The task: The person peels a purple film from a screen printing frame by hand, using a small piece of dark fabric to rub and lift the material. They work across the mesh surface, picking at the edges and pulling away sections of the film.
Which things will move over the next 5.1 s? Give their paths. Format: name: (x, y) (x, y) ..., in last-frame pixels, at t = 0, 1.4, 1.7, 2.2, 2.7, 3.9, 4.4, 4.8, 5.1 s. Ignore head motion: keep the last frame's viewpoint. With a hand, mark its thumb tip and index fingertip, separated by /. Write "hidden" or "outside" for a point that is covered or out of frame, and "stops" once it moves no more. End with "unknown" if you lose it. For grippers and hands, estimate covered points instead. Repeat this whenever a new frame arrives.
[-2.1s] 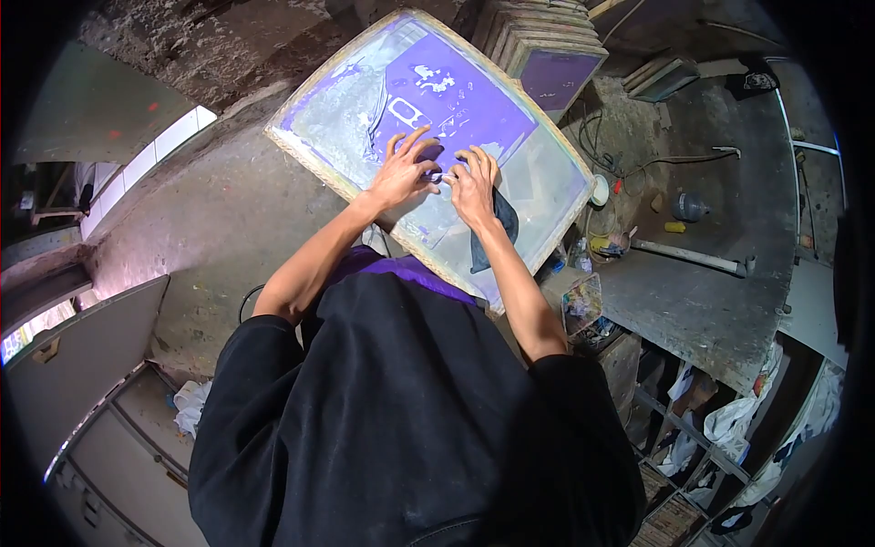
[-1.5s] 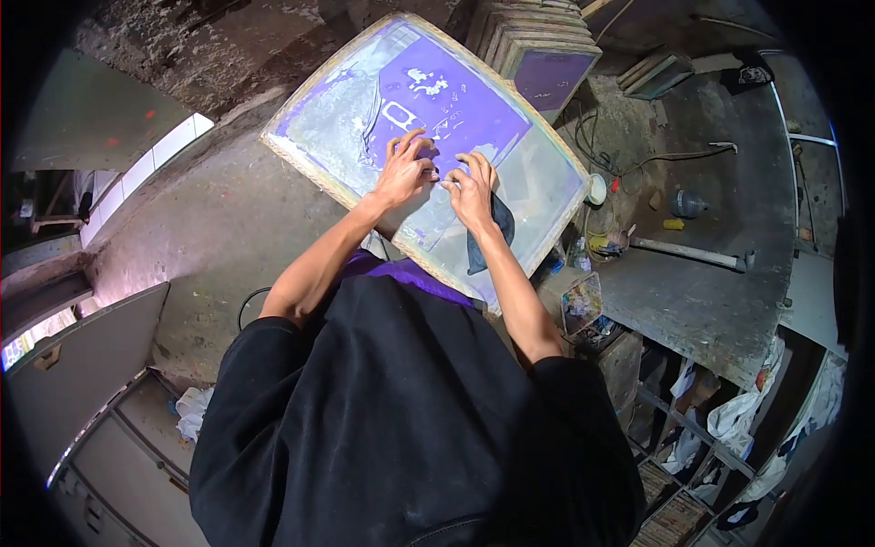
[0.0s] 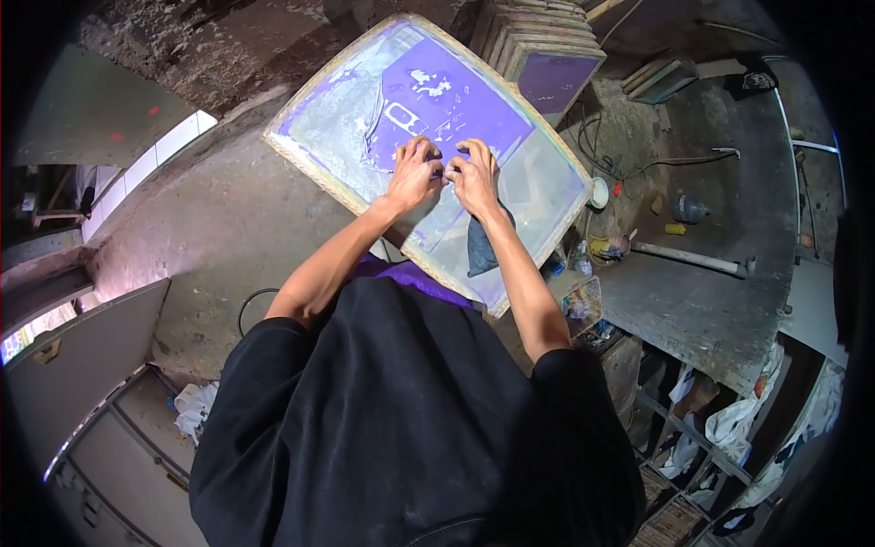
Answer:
left hand: (442, 185)/(439, 172) (445, 178)/(439, 169) (449, 179)/(442, 167) (448, 177)/(444, 167) (451, 175)/(446, 166) (425, 185)/(427, 174) (427, 179)/(429, 171) (432, 181)/(430, 171) (429, 172)/(429, 163)

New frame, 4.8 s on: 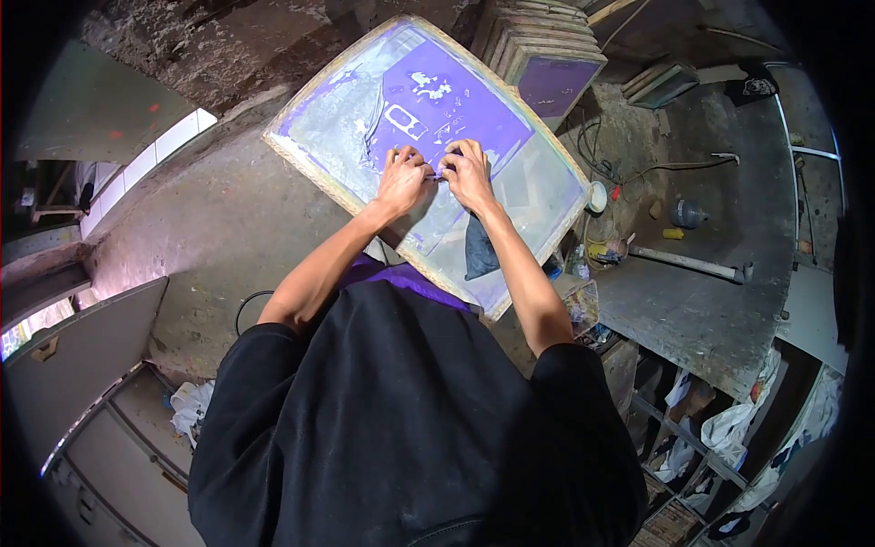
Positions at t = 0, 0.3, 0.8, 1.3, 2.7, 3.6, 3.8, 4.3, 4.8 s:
left hand: (431, 184)/(429, 174) (428, 175)/(428, 166) (423, 176)/(425, 161) (422, 187)/(430, 167) (420, 184)/(419, 171) (413, 174)/(413, 165) (405, 177)/(406, 164) (406, 178)/(411, 167) (407, 173)/(413, 160)
right hand: (444, 173)/(440, 166) (440, 180)/(439, 168) (436, 175)/(439, 165) (439, 169)/(440, 166) (435, 173)/(433, 167) (428, 176)/(426, 168) (428, 174)/(426, 166) (427, 176)/(425, 165) (418, 182)/(419, 168)

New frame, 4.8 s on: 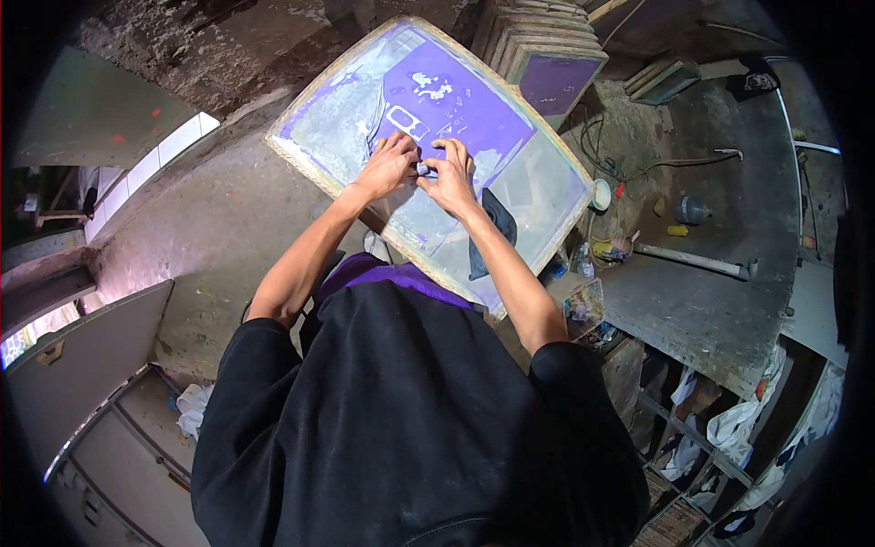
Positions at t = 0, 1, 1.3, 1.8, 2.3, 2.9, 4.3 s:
left hand: (409, 174)/(415, 161) (410, 176)/(409, 162) (410, 179)/(408, 164) (419, 191)/(413, 180) (421, 182)/(416, 174) (414, 175)/(412, 163) (417, 168)/(420, 159)

